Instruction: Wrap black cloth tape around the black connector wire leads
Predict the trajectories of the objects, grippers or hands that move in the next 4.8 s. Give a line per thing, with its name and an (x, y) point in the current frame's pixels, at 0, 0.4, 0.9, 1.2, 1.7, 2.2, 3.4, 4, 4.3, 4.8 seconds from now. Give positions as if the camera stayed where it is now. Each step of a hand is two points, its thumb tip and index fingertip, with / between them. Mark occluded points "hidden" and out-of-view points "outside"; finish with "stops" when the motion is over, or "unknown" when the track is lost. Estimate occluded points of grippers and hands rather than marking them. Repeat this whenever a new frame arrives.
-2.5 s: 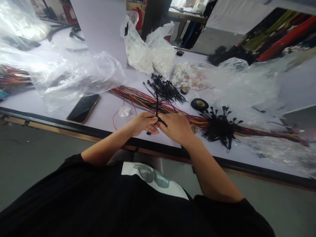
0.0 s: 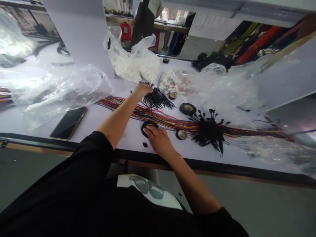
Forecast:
black cloth tape roll: (149, 128) (154, 124) (156, 126) (156, 127) (156, 127) (157, 125) (164, 128) (159, 132) (155, 119) (142, 131)
black connector wire lead: hidden (144, 108) (143, 127) (144, 127) (139, 132) (151, 125) (151, 122) (149, 128) (151, 128) (156, 128)
right hand: (150, 137)/(142, 130) (158, 131)/(158, 121) (153, 131)/(154, 123) (151, 129)/(150, 121) (156, 126)/(154, 126) (156, 120)/(157, 120) (166, 123)/(163, 122) (149, 127)/(147, 130) (151, 128)/(148, 119) (154, 128)/(151, 126)

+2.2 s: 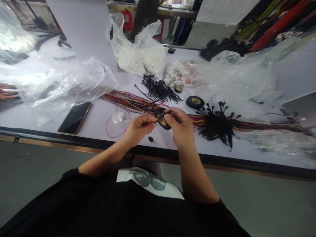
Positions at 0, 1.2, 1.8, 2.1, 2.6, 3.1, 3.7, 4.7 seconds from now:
black cloth tape roll: (164, 120) (171, 123) (166, 127) (162, 113) (148, 126) (154, 110) (151, 134) (145, 117)
left hand: (158, 125)/(156, 122) (152, 120)/(148, 119) (155, 124)/(153, 126) (157, 121)/(151, 124) (156, 123)/(152, 123) (156, 122)/(151, 122) (154, 150)/(155, 122) (152, 122)/(152, 124)
right hand: (163, 114)/(164, 114) (173, 118)/(170, 116) (156, 122)/(154, 124) (158, 122)/(154, 113) (162, 122)/(158, 121) (156, 119)/(157, 119) (159, 118)/(162, 123) (159, 119)/(161, 123)

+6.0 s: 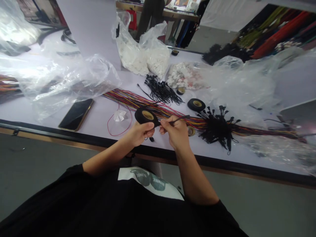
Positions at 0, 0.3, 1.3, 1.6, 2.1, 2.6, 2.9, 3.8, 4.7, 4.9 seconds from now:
black cloth tape roll: (147, 117) (153, 133) (150, 114) (151, 132) (155, 114) (150, 116) (147, 126) (151, 116) (163, 136) (161, 139)
black connector wire lead: (167, 122) (170, 123) (172, 126) (173, 122) (170, 124) (172, 126) stops
left hand: (155, 124)/(154, 124) (152, 156)/(158, 121) (151, 114)/(153, 120) (155, 150)/(153, 121) (158, 125)/(156, 126) (154, 127)/(153, 120) (157, 143)/(156, 120) (157, 129)/(154, 128) (158, 136)/(157, 129) (155, 131)/(156, 130)
right hand: (159, 119)/(163, 125) (162, 121)/(165, 125) (160, 122)/(162, 125) (166, 119)/(168, 124) (160, 122)/(161, 124) (161, 122)/(162, 127) (164, 119)/(168, 124) (159, 120)/(160, 123) stops

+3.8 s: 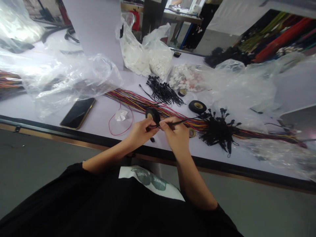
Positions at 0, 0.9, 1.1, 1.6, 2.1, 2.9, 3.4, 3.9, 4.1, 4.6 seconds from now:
black cloth tape roll: (153, 117) (163, 137) (162, 139) (155, 124) (157, 132) (153, 122) (152, 117) (148, 122) (157, 147) (162, 140)
black connector wire lead: (172, 124) (174, 125) (173, 124) (173, 125) (174, 123) (174, 127) (175, 132) (176, 131) (177, 129) (176, 127)
left hand: (158, 130)/(155, 129) (158, 136)/(158, 130) (156, 131)/(157, 130) (154, 127)/(154, 127) (155, 129)/(157, 125) (150, 127)/(148, 128) (154, 130)/(150, 135) (158, 135)/(155, 126) (155, 138)/(156, 131) (159, 130)/(153, 134)
right hand: (160, 121)/(161, 124) (159, 121)/(163, 128) (159, 121)/(163, 126) (163, 120)/(165, 127) (169, 116)/(169, 126) (158, 124)/(158, 125) (159, 126)/(160, 131) (160, 127)/(162, 135) (162, 126)/(164, 132) (159, 124)/(161, 130)

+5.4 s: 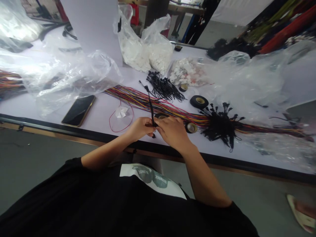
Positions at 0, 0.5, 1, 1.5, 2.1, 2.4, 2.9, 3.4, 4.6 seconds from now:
black cloth tape roll: (161, 119) (160, 117) (174, 108) (169, 118) (169, 118) (169, 118) (169, 118) (169, 118) (171, 115)
black connector wire lead: (151, 109) (151, 111) (162, 127) (169, 119) hidden hidden hidden hidden hidden
black connector wire lead: hidden hidden hidden hidden (152, 101) (153, 100) (156, 97) (166, 102) (160, 110)
left hand: (155, 129)/(155, 127) (154, 130)/(155, 132) (155, 140)/(153, 143) (158, 132)/(156, 136) (148, 104)/(148, 101) (147, 103)/(149, 102) (153, 99)/(154, 100) (162, 108)/(161, 107) (162, 110)/(161, 114)
right hand: (158, 126)/(152, 119) (156, 127)/(151, 120) (165, 117)/(160, 114) (157, 123)/(159, 129) unknown

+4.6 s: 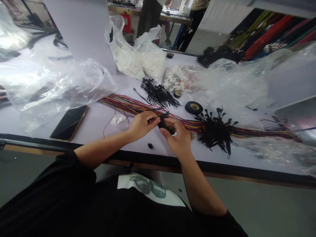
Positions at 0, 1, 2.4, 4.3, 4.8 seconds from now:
black cloth tape roll: (166, 124) (168, 122) (157, 131) (163, 140) (153, 125)
black connector wire lead: (156, 118) (163, 115) (164, 120) (176, 137) (173, 139)
left hand: (158, 119)/(157, 123) (158, 117)/(161, 117) (162, 125)/(160, 121) (165, 156)/(164, 138) (160, 127)/(161, 132)
right hand: (161, 128)/(162, 119) (163, 118)/(161, 121) (165, 120)/(163, 119) (169, 132)/(172, 137) (164, 135)/(166, 138)

